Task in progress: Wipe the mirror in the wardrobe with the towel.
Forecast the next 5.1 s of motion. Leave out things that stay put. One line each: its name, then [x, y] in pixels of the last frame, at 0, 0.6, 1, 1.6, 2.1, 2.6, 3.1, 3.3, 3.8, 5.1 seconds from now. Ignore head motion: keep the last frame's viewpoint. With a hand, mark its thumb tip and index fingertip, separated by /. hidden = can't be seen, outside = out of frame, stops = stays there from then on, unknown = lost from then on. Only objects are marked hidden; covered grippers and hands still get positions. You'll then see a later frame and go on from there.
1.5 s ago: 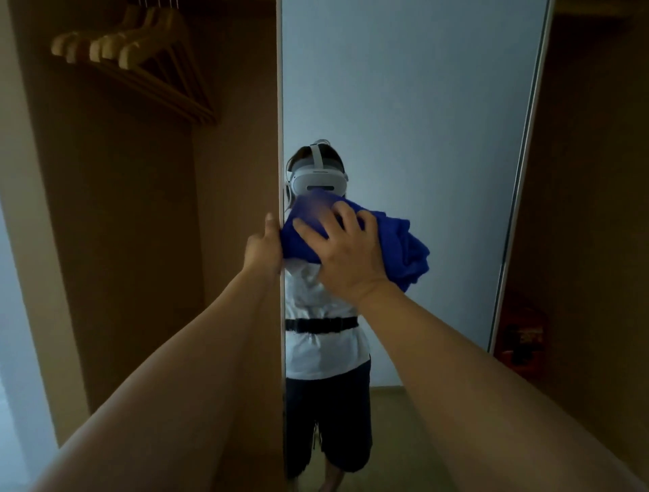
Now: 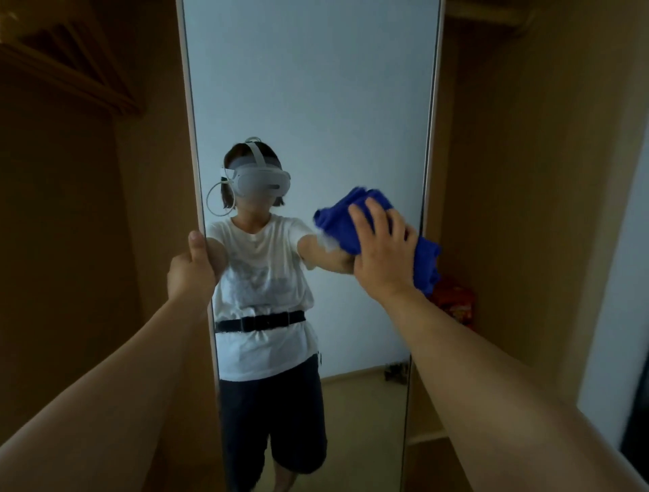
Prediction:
blue towel: [377, 238] [398, 283] [373, 297] [302, 335] [272, 295] [274, 359] [287, 393] [291, 363] [305, 370] [359, 335]
tall framed mirror: [312, 249] [310, 236] [314, 231] [313, 234] [312, 232] [313, 239] [315, 241] [318, 239] [316, 245] [314, 251]
left hand: [190, 229]/[211, 260] [188, 229]/[205, 259] [192, 239]/[212, 271] [196, 253]/[209, 279] [198, 252]/[222, 284] [199, 256]/[216, 281] [193, 261]/[218, 276] [196, 272]/[216, 289] [201, 294]/[222, 310] [203, 294]/[215, 318]
right hand: [358, 249]/[358, 210] [371, 295]/[393, 258] [348, 315]/[364, 271] [286, 361]/[274, 315] [246, 311]/[236, 269] [252, 381]/[233, 347] [260, 426]/[235, 402] [274, 391]/[246, 358] [295, 393]/[269, 370] [361, 349]/[355, 317]

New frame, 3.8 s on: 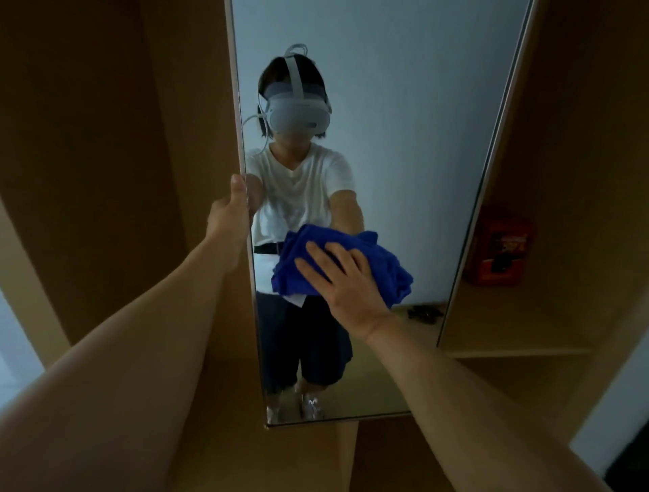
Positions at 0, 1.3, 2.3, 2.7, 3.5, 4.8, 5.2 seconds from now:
blue towel: [342, 266] [405, 236] [403, 260] [346, 306] [296, 325] [298, 351] [297, 380]
tall framed mirror: [365, 127] [362, 134] [361, 134] [361, 150] [361, 170] [356, 220] [353, 284]
left hand: [235, 172]/[256, 198] [237, 172]/[249, 202] [233, 204]/[257, 235] [235, 204]/[249, 232] [240, 205]/[250, 233] [246, 266]/[266, 284] [253, 325]/[269, 343]
right hand: [330, 288]/[304, 261] [404, 251]/[403, 214] [381, 269]/[403, 239] [337, 324]/[329, 290] [279, 341]/[265, 310] [285, 364]/[270, 341] [285, 395]/[271, 371]

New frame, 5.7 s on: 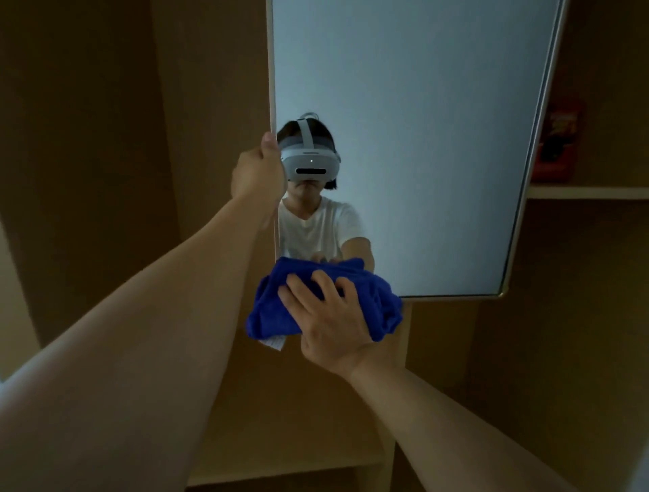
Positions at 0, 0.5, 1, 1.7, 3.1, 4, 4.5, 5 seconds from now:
blue towel: [324, 300] [371, 313] [383, 310] [485, 316] [510, 153] [412, 140] [321, 120] [328, 286]
tall framed mirror: [408, 61] [408, 51] [412, 53] [409, 44] outside [411, 3] [416, 8] [411, 46]
right hand: [302, 323]/[288, 288] [346, 331]/[334, 304] [358, 328]/[346, 306] [461, 329]/[457, 301] [491, 142]/[536, 92] [391, 149]/[407, 97] [290, 133]/[285, 80] [299, 307]/[290, 267]

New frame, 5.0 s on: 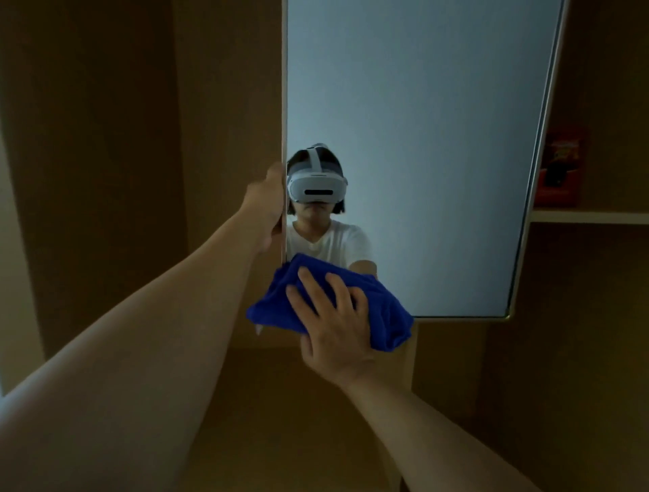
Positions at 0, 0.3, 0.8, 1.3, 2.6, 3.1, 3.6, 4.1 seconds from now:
blue towel: [333, 303] [333, 310] [370, 316] [434, 317] [429, 349] [436, 350] [408, 365] [502, 280]
tall framed mirror: [416, 76] [415, 92] [416, 115] [412, 116] [410, 93] [411, 80] [425, 72] [425, 75]
left hand: [278, 163]/[287, 187] [275, 162]/[290, 190] [274, 162]/[288, 186] [273, 162]/[291, 186] [276, 159]/[290, 191] [273, 157]/[292, 196] [272, 150]/[289, 186] [271, 156]/[293, 199]
right hand: [303, 324]/[295, 284] [282, 335]/[287, 314] [332, 331]/[328, 331] [382, 327]/[379, 330] [457, 300]/[449, 308] [481, 299]/[464, 304] [450, 309]/[426, 329] [520, 218]/[533, 231]

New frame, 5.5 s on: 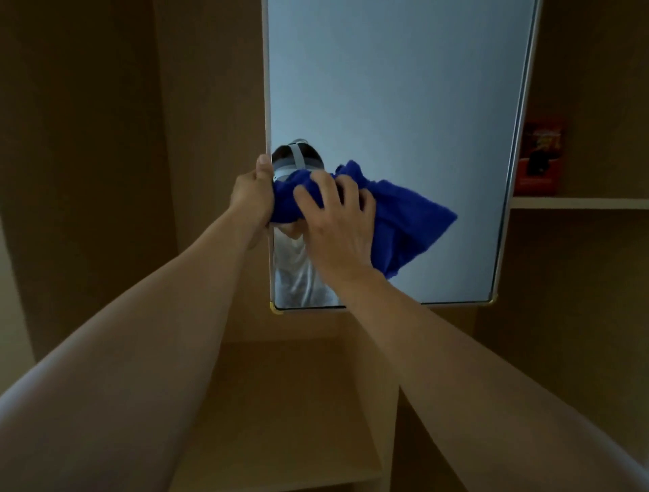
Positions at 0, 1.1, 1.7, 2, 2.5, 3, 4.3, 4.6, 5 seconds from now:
blue towel: [365, 215] [374, 278] [491, 267] [492, 211] [385, 220] [328, 284] outside outside outside
tall framed mirror: [396, 66] [396, 68] [392, 67] [388, 66] [396, 37] [397, 41] outside outside outside
left hand: [261, 151]/[280, 185] [260, 154]/[277, 182] [257, 151]/[273, 182] [257, 152]/[269, 183] [258, 153]/[276, 189] [253, 148]/[267, 185] outside outside outside
right hand: [315, 219]/[306, 192] [333, 308]/[327, 264] [462, 252]/[479, 229] [470, 181]/[496, 149] [343, 220]/[350, 197] [296, 308]/[287, 272] outside outside outside

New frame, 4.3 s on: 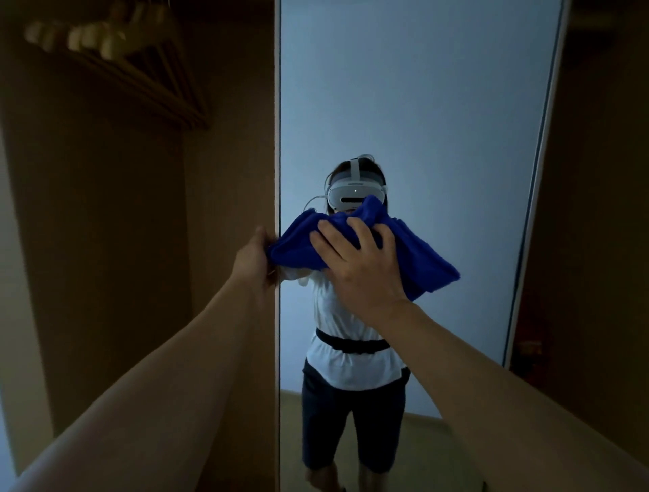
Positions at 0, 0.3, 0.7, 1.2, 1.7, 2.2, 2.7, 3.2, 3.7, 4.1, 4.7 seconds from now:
blue towel: [365, 250] [351, 201] [345, 140] [339, 43] [423, 10] [435, 11] [538, 54] [445, 156] [547, 109] [512, 249] [578, 126]
tall framed mirror: [401, 254] [398, 255] [393, 241] [395, 232] [392, 224] [393, 221] [390, 227] [387, 238] [386, 234] [386, 242] [400, 250]
left hand: [265, 226]/[285, 239] [251, 163]/[285, 186] [243, 126]/[297, 152] [274, 121]/[304, 155] [267, 114]/[291, 152] [262, 112]/[291, 152] [262, 112]/[285, 150] [262, 106]/[284, 144] [263, 113]/[286, 151] [262, 105]/[286, 149] [256, 95]/[283, 141]
right hand: [338, 261]/[322, 228] [317, 209]/[309, 175] [306, 153]/[299, 111] [291, 41]/outside outside outside [501, 20]/outside [409, 155]/[428, 117] [552, 43]/[550, 56] [522, 193]/[515, 205] [591, 45]/[582, 64]

